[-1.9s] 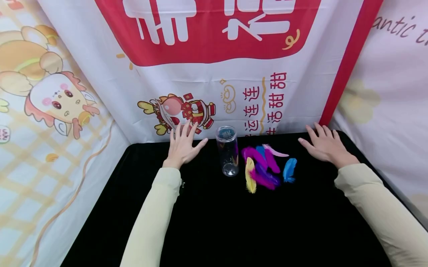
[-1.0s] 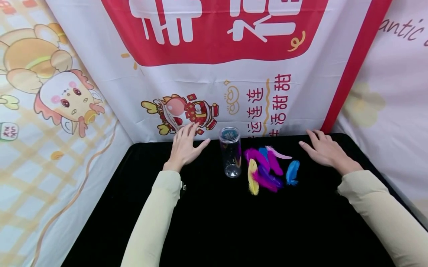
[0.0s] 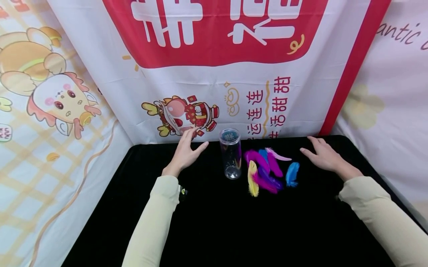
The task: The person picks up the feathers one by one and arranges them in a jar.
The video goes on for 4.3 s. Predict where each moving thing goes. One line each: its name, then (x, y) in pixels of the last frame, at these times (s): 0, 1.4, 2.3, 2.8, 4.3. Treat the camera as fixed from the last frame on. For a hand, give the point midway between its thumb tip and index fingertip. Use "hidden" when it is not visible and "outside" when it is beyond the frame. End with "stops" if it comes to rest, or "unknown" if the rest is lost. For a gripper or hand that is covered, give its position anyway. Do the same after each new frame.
left hand: (200, 134) (199, 129) (203, 133) (206, 135) (218, 141)
right hand: (301, 142) (303, 151) (300, 158) (298, 162) (287, 163)

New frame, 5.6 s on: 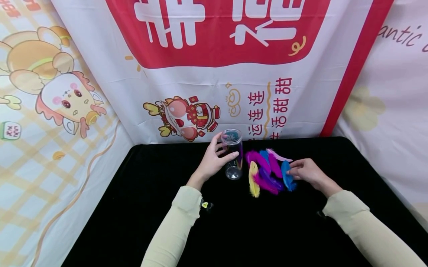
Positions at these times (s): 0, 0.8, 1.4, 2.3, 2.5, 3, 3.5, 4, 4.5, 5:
light blue feather: (287, 176) (284, 175) (283, 174) (284, 173) (284, 172) (283, 168) (283, 166) (283, 163) (283, 162) (279, 158)
right hand: (283, 169) (282, 171) (280, 171) (281, 170) (281, 168) (280, 166) (280, 163) (280, 160) (280, 158) (276, 155)

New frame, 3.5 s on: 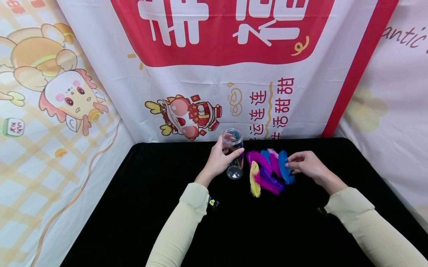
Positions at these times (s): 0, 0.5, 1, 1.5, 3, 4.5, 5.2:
light blue feather: (284, 166) (284, 163) (284, 162) (281, 159) (274, 149) (267, 141) (262, 136)
right hand: (281, 163) (282, 160) (281, 158) (278, 155) (271, 146) (266, 138) (262, 133)

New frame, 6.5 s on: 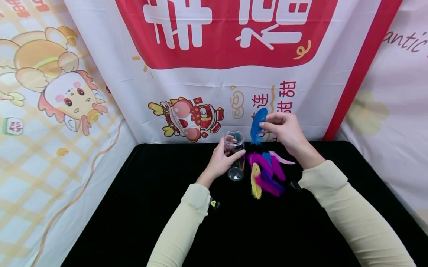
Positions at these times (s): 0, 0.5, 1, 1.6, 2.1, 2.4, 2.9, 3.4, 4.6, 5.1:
light blue feather: (257, 125) (255, 120) (251, 117) (245, 123) (243, 129) (242, 133) (240, 136) (235, 170) stops
right hand: (257, 123) (255, 119) (251, 115) (246, 121) (244, 128) (243, 131) (240, 134) (238, 135) (249, 139) (254, 141)

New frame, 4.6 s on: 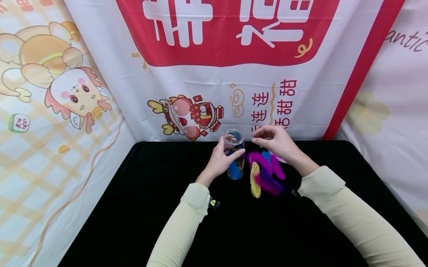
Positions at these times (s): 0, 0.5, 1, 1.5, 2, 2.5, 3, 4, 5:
right hand: (248, 138) (254, 140) (259, 142) (264, 146) (265, 157) (268, 166) (267, 171) (266, 180) (267, 180)

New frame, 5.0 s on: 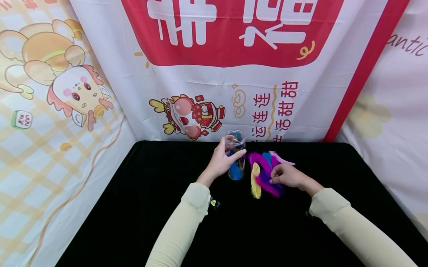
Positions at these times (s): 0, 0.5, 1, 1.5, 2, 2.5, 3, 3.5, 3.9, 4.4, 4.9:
dark purple feather: (270, 180) (270, 178) (274, 174) (274, 171) (273, 166) (273, 164) (271, 159) (269, 158) (269, 157) (268, 154) (268, 152)
right hand: (268, 181) (268, 178) (271, 173) (272, 168) (270, 164) (270, 160) (268, 155) (267, 154) (266, 153) stops

